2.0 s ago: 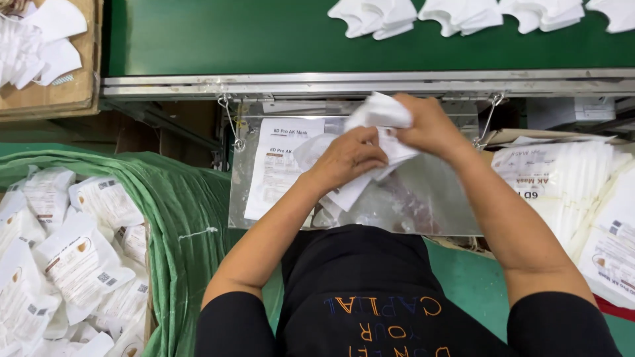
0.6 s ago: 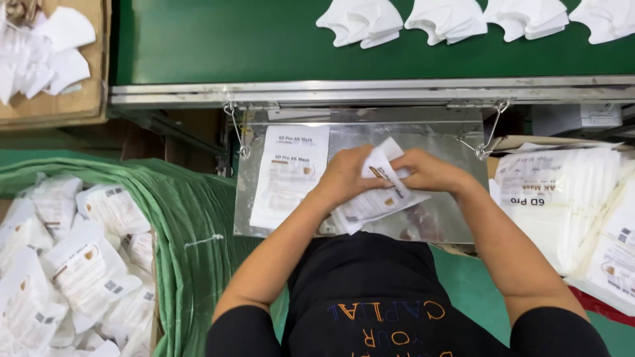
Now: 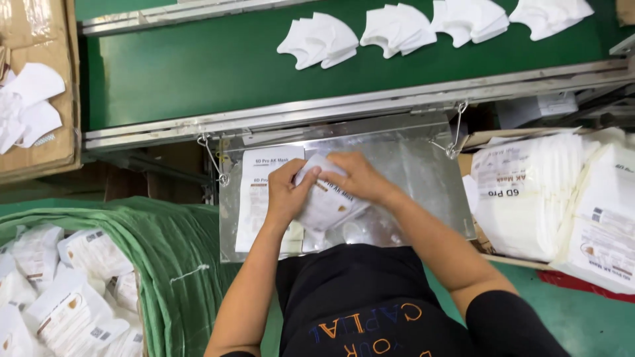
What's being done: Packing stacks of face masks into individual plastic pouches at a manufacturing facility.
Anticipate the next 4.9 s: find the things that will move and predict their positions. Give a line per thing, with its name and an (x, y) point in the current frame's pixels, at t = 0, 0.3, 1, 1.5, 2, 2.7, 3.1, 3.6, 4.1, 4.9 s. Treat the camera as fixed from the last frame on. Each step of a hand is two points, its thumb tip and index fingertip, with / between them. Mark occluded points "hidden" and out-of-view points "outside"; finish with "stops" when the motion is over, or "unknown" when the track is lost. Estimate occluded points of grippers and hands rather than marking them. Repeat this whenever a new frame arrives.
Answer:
printed plastic mask pouch: (327, 201) (329, 205) (405, 160) stops
stack of white face masks: (319, 41) (319, 41) (247, 41) (326, 28) (359, 15) (324, 28) (317, 61) (316, 166) (321, 187) (355, 143)
printed plastic mask pouch: (258, 206) (258, 206) (258, 206) (258, 206) (258, 206) (258, 206) (258, 206) (258, 206) (258, 206) (282, 207)
left hand: (317, 170)/(313, 167) (321, 169)/(319, 170) (232, 41)/(192, 49) (320, 46)/(321, 56) (353, 19)/(353, 32) (339, 68)/(329, 31) (266, 85)/(257, 72) (332, 189)/(328, 150) (337, 209)/(328, 163) (277, 181)/(279, 175)
right hand: (321, 178)/(324, 170) (357, 204)/(353, 197) (338, 38)/(351, 15) (334, 84)/(348, 32) (386, 55)/(393, 35) (332, 56)/(335, 15) (337, 56)/(341, 41) (332, 174)/(331, 142) (329, 208)/(337, 159) (368, 139)/(368, 125)

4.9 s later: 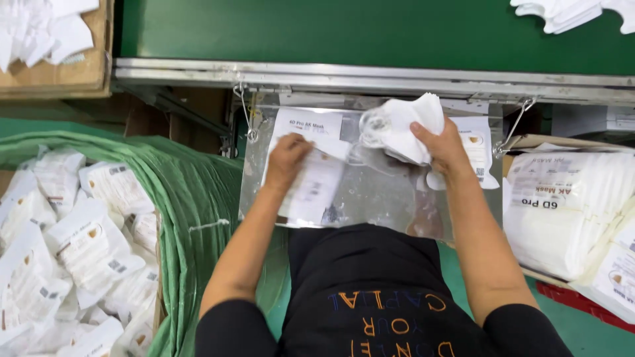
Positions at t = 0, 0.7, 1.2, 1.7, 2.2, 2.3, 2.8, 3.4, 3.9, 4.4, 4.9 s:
stack of white face masks: (407, 129) (409, 130) (407, 139) (394, 121) (384, 125) (378, 136) (395, 154) hidden hidden hidden hidden
printed plastic mask pouch: (314, 180) (364, 173) (351, 185) (345, 169) (362, 171) (368, 178) (382, 193) (358, 185) (364, 166) (357, 173) (380, 159)
left hand: (311, 154)/(315, 148) (367, 175)/(363, 166) (378, 176)/(381, 171) (393, 170)/(392, 164) (371, 153)/(356, 117) (370, 163)/(359, 130) (397, 180)/(384, 156) (358, 153)/(354, 149) (368, 137)/(362, 138) (362, 136)/(356, 141) (376, 119)/(368, 99)
right hand: (412, 128)/(414, 115) (401, 150)/(409, 122) (404, 146)/(395, 126) (403, 145)/(391, 112) (399, 159)/(391, 137) (398, 161)/(388, 141) (402, 185)/(393, 178) (360, 162)/(361, 149) (373, 180)/(387, 150) (372, 180)/(372, 173) (523, 75)/(565, 57)

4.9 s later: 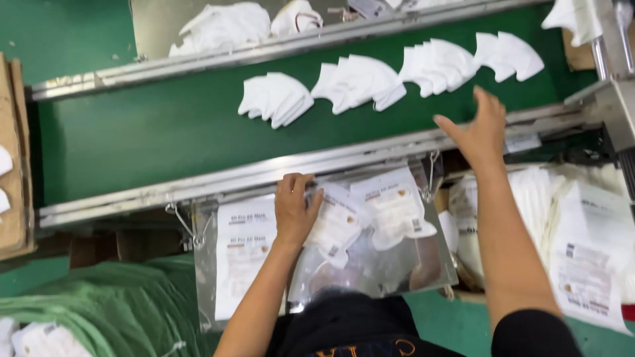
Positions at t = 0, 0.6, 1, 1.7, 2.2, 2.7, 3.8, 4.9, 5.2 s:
stack of white face masks: (276, 98) (276, 97) (302, 96) (319, 119) (328, 102) (347, 101) (375, 50) (312, 109) (295, 134)
left hand: (319, 188)/(306, 172) (283, 98)/(244, 98) (285, 89)/(278, 103) (302, 123)/(292, 108) (302, 103)/(304, 103) (336, 99)/(327, 99) (297, 107)/(274, 82) (327, 136)/(317, 85) (309, 153)/(297, 118)
right hand: (439, 118)/(468, 97) (338, 100)/(346, 72) (286, 148)/(298, 99) (345, 121)/(336, 110) (358, 101)/(355, 85) (413, 80)/(425, 68) (365, 74)/(364, 69) (316, 134)/(327, 91) (319, 152)/(314, 122)

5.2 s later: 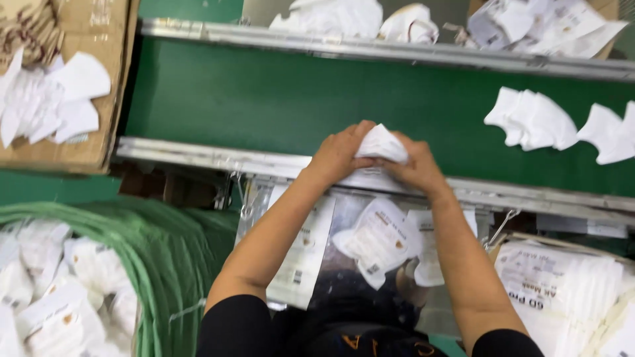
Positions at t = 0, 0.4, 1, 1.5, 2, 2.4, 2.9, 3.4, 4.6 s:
stack of white face masks: (380, 147) (390, 177) (409, 197) (395, 199) (454, 313) (400, 201) (389, 224) (381, 235) hidden
printed plastic mask pouch: (301, 258) (301, 258) (294, 279) (354, 276) (340, 266) (358, 311) (357, 310) (354, 299) (348, 272)
left hand: (372, 164)/(372, 126) (301, 219)/(299, 212) (300, 223)/(300, 220) (352, 235)/(354, 231) (354, 220)/(355, 215) (374, 265)/(380, 261) (376, 263)/(372, 242) (371, 264)/(365, 231) (343, 233)/(339, 231)
right hand: (380, 166)/(386, 135) (406, 175)/(405, 157) (416, 197)/(427, 169) (380, 221)/(382, 189) (425, 276)/(419, 256) (395, 219)/(391, 190) (396, 252)/(384, 206) (394, 259)/(384, 243) (369, 282)/(365, 271)

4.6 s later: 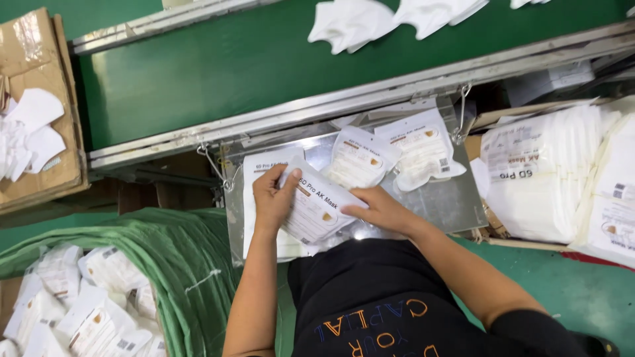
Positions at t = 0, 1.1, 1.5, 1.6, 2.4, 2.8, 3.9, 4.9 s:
printed plastic mask pouch: (317, 206) (394, 156) stops
stack of white face masks: (352, 23) (303, 26) (297, 26) (293, 26) (327, 41) (328, 30) (274, 35) (295, 44)
left hand: (303, 173)/(301, 173) (299, 48)/(253, 39) (296, 25)/(310, 44) (305, 39)/(305, 40) (310, 74)/(298, 63) (310, 71)/(300, 64) (309, 84)/(287, 34) (328, 83)/(305, 13)
right hand: (343, 210)/(339, 202) (375, 29)/(384, 4) (305, 79)/(306, 40) (309, 68)/(310, 38) (380, 71)/(381, 62) (454, 44)/(474, 24) (291, 86)/(287, 13) (318, 55)/(320, 30)

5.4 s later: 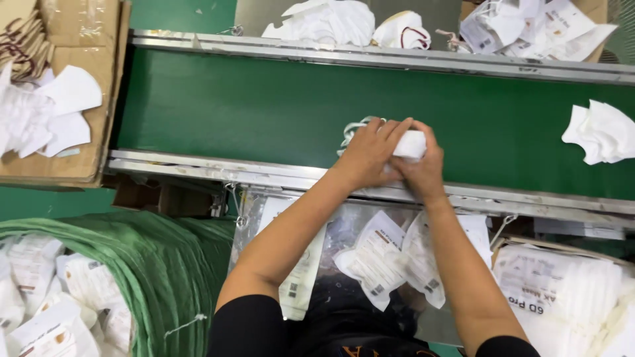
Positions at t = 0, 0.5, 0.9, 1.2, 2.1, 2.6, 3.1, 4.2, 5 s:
stack of white face masks: (405, 146) (364, 130) (412, 168) (418, 191) (385, 229) (371, 208) (402, 245) (385, 239) (397, 265)
printed plastic mask pouch: (301, 270) (301, 270) (301, 270) (309, 263) (359, 289) (331, 285) (333, 279) (380, 320) (384, 312)
left hand: (393, 171)/(404, 113) (354, 152)/(364, 105) (308, 218)/(303, 210) (310, 236)/(308, 230) (350, 262)/(360, 253) (357, 265)/(351, 254) (351, 257)/(353, 234) (393, 288)/(378, 246) (400, 296)/(387, 266)
right hand: (387, 151)/(412, 116) (350, 147)/(372, 115) (423, 172)/(419, 153) (427, 196)/(436, 172) (387, 242)/(391, 214) (365, 226)/(367, 202) (414, 245)/(408, 216) (401, 270)/(385, 232) (401, 292)/(389, 278)

